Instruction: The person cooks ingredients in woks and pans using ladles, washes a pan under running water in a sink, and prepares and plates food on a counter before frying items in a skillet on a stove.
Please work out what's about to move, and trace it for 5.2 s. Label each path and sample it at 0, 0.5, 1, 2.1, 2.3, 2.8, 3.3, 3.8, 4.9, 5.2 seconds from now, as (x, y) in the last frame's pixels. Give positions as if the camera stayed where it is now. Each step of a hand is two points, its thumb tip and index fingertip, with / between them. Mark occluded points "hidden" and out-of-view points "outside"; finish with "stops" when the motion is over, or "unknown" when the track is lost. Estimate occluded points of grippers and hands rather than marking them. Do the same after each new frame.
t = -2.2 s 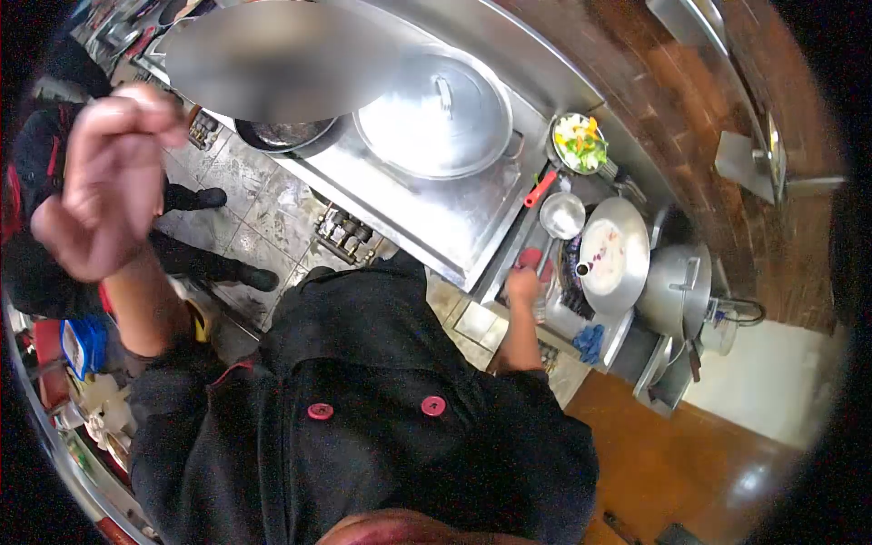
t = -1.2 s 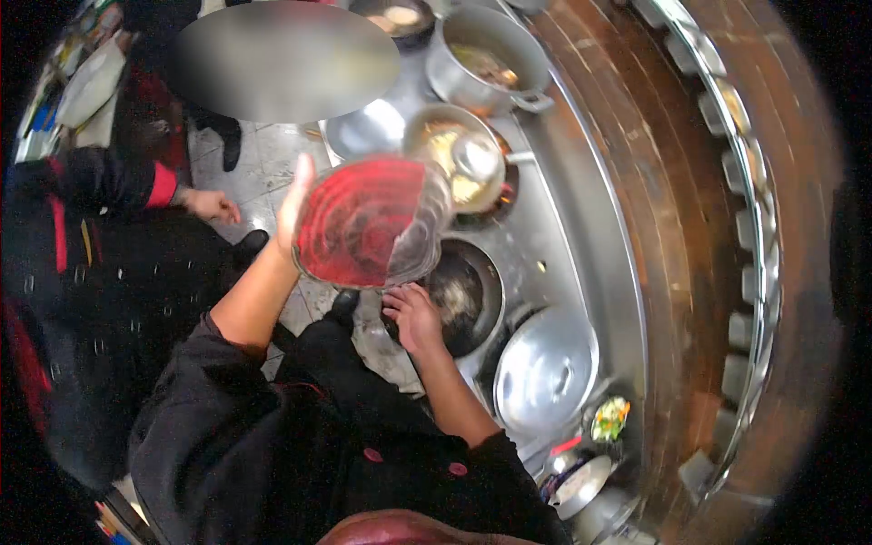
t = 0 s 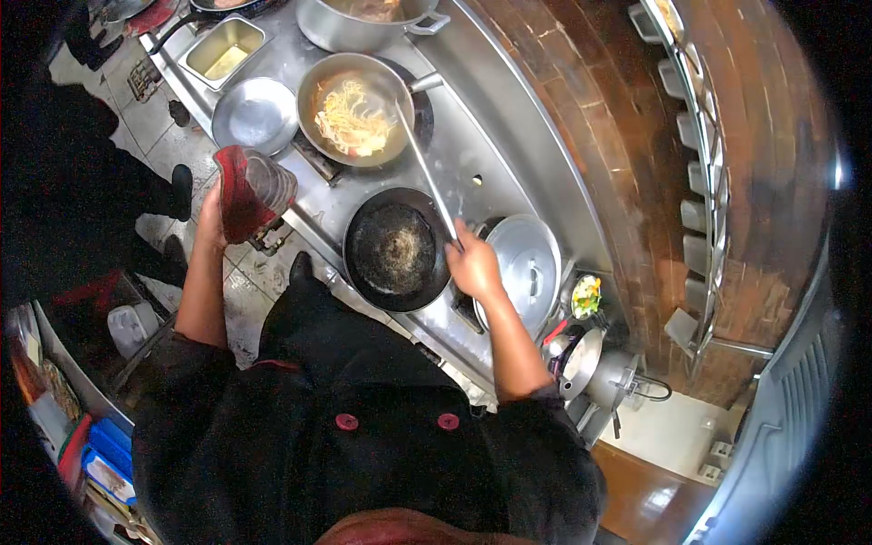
red and grey pot holder: (253, 191) (248, 171) (254, 146) (301, 159) (252, 171) (170, 102) (155, 96) (197, 214) (236, 410) (246, 425)
steel wok with tube handle: (354, 110) (354, 110) (354, 110) (351, 118) (310, 121) (247, 85) (231, 63) (221, 140) (198, 371) (208, 400)
long steel ladle with wooden handle: (424, 170) (407, 157) (427, 188) (419, 187) (423, 169) (354, 157) (323, 152) (300, 231) (230, 382) (230, 382)
shallow steel plate: (255, 116) (255, 116) (255, 116) (255, 116) (255, 116) (255, 116) (255, 116) hidden (227, 142) (138, 368)
left hand: (224, 168)/(245, 161) (219, 142)/(242, 135) (232, 118)/(254, 119) (295, 129)/(289, 122) (250, 140)/(248, 133) (183, 106)/(175, 108) (174, 98)/(166, 92) (176, 189)/(173, 182) (215, 406)/(204, 398) (229, 423)/(218, 422)
right hand: (451, 244)/(459, 219) (438, 223)/(444, 194) (496, 268)/(493, 240) (454, 278)/(459, 247) (455, 291)/(464, 259) (410, 257)/(413, 222) (388, 245)/(382, 212) (385, 311)/(364, 280) (272, 152)/(269, 151) (180, 314)/(171, 308)

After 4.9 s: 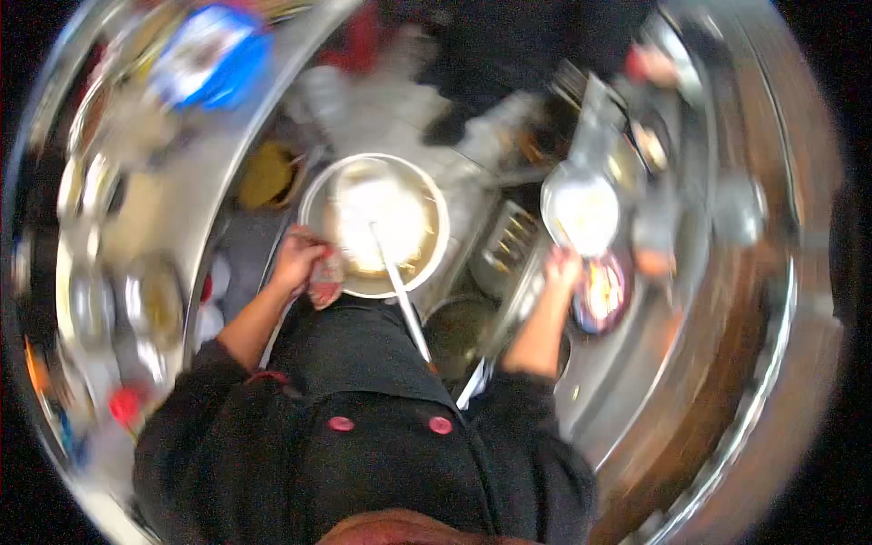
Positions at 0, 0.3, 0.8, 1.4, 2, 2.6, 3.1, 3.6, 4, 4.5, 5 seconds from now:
red and grey pot holder: (324, 275) (306, 289) (252, 336) (233, 366) outside outside outside outside outside outside outside
steel wok with tube handle: (373, 225) (346, 243) (268, 317) (264, 359) outside outside outside outside stops
long steel ladle with wooden handle: (395, 279) (395, 279) (395, 279) (395, 279) outside outside outside hidden hidden hidden hidden
shallow steel plate: (580, 210) (462, 168) (145, 209) (120, 214) stops
left hand: (323, 248)/(323, 230) (302, 267)/(294, 250) (248, 320)/(244, 305) (233, 352)/(228, 338) outside outside outside outside outside outside outside
right hand: (568, 243)/(568, 241) (499, 222)/(498, 209) (159, 210)/(159, 206) (322, 445)/(347, 433) outside outside outside outside outside outside outside

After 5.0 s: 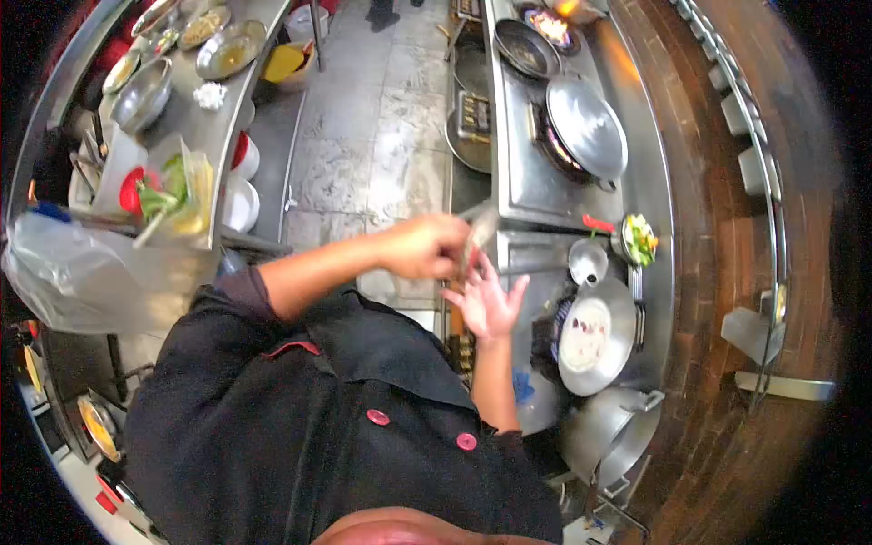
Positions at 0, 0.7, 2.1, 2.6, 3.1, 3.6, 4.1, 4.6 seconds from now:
red and grey pot holder: (477, 238) (513, 68) outside outside (579, 30) (561, 133) (560, 199) (559, 224)
left hand: (454, 267)/(469, 246) (348, 77)/(344, 73) outside outside (565, 23)/(574, 28) (555, 115)/(555, 121) (556, 189)/(559, 196) (556, 213)/(559, 220)
right hand: (529, 273)/(479, 249) (541, 60)/(534, 75) outside outside (496, 188)/(500, 196) (586, 347)/(585, 358) (608, 515)/(604, 522) (596, 491)/(590, 498)

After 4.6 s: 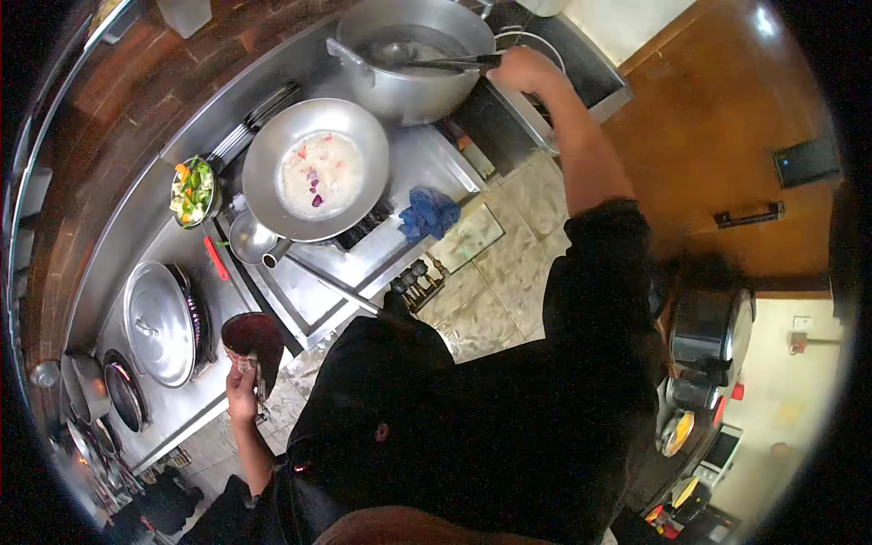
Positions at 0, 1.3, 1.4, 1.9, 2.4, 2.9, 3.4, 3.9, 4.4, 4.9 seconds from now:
red and grey pot holder: (253, 349) (394, 300) (409, 283) (415, 279) (413, 286) (408, 292) (296, 356) (157, 327) (133, 363) (177, 446)
steel ladle with dark handle: (439, 61) (548, 79) (555, 73) (574, 54) (578, 65) (578, 50) (577, 36) (584, 182) (336, 163) (163, 316)
large aluminium wok lid: (158, 323) (158, 323) (158, 323) (158, 323) (158, 323) (158, 323) (158, 323) (162, 323) (138, 348) (180, 442)
left hand: (251, 366)/(250, 349) (380, 326)/(373, 319) (399, 305)/(395, 307) (411, 294)/(403, 294) (410, 309)/(406, 302) (410, 320)/(408, 320) (298, 377)/(296, 375) (139, 318)/(139, 324) (114, 360)/(118, 370) (162, 445)/(165, 450)
right hand: (499, 63)/(511, 62) (554, 93)/(556, 97) (569, 99)/(574, 105) (606, 104)/(607, 98) (593, 77)/(596, 85) (581, 52)/(583, 52) (583, 67)/(584, 56) (579, 247)/(587, 235) (383, 297)/(387, 270) (204, 340)/(194, 316)

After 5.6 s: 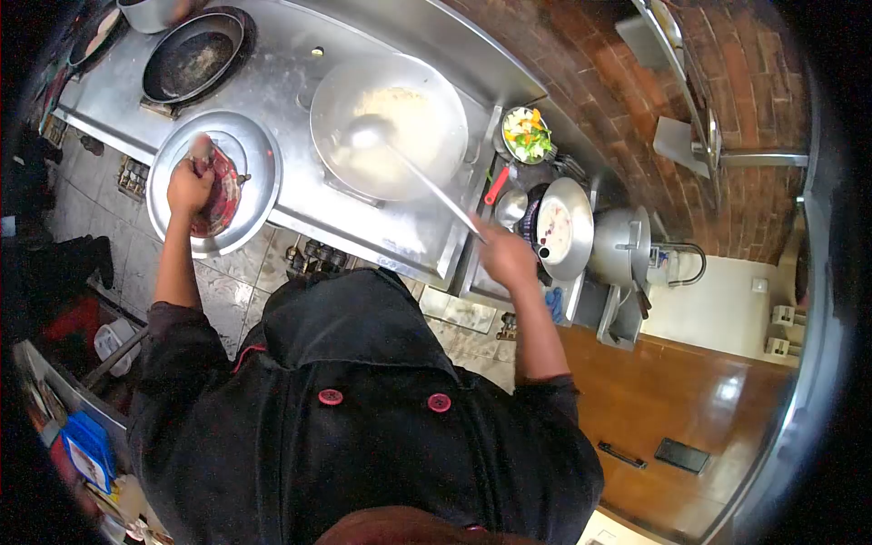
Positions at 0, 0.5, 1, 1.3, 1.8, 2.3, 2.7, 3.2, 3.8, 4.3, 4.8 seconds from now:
red and grey pot holder: (215, 188) (210, 186) (208, 188) (208, 188) (205, 184) (213, 191) (363, 128) (407, 123) (195, 190) (141, 252) hidden
steel ladle with dark handle: (422, 180) (447, 231) (446, 208) (447, 198) (412, 207) (455, 207) (505, 240) (455, 270) (434, 267) hidden hidden
large aluminium wok lid: (214, 183) (216, 186) (225, 191) (221, 191) (210, 181) (226, 178) (352, 124) (395, 130) (381, 131) (381, 131) hidden
left hand: (209, 167)/(195, 166) (198, 181)/(180, 182) (217, 269)/(202, 272) (217, 243)/(201, 241) (208, 166)/(194, 167) (214, 170)/(200, 164) (369, 105)/(362, 92) (400, 104)/(396, 97) (229, 188)/(225, 174) (160, 366)/(159, 352) unknown
right hand: (483, 243)/(476, 214) (451, 261)/(449, 244) (463, 261)/(464, 234) (472, 256)/(475, 228) (422, 267)/(434, 244) (436, 268)/(455, 248) (459, 317)/(473, 302) (434, 330)/(433, 325) (387, 309)/(393, 292) (159, 258)/(157, 235) (79, 317)/(74, 306)

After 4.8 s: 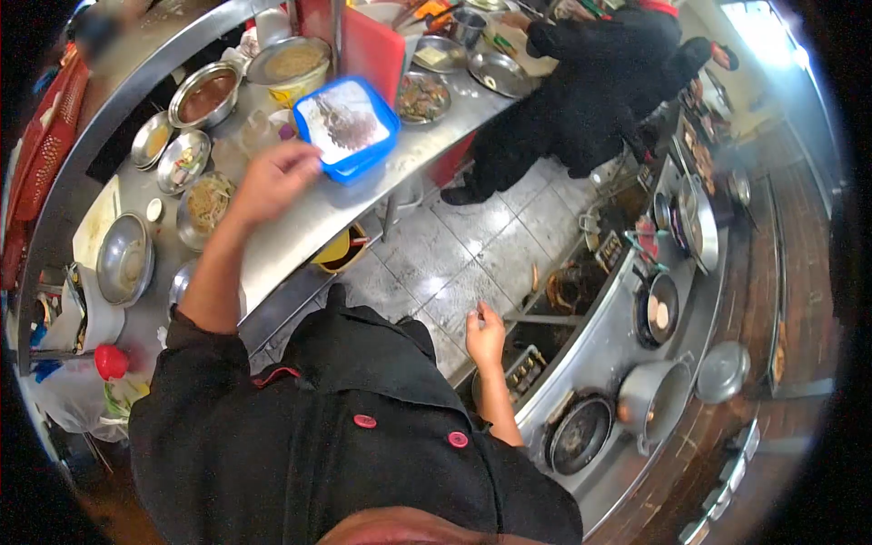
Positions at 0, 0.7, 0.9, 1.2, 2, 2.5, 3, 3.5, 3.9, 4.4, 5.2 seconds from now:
steel plate of plain noodles: (289, 61) (290, 61) (289, 61) (256, 51) (287, 261) (274, 232) stops
margarine spoon: hidden hidden hidden hidden hidden hidden hidden hidden (293, 71) (294, 75) (532, 248)
left hand: (316, 165)/(318, 158) (252, 73)/(251, 82) (249, 81)/(247, 79) (214, 80)/(219, 74) (239, 276)/(241, 273) (202, 214)/(198, 213) (284, 76)/(284, 68) (263, 56)/(264, 50) (261, 57)/(263, 50) (272, 56)/(274, 48) (291, 80)/(288, 74)
right hand: (475, 314)/(485, 304) (427, 244)/(434, 238) (419, 244)/(424, 238) (429, 253)/(433, 246) (446, 283)/(444, 274) (431, 229)/(429, 224) (311, 73)/(317, 74) (297, 67)/(304, 70) (302, 69)/(309, 71) (304, 75)/(310, 77) (537, 287)/(530, 279)

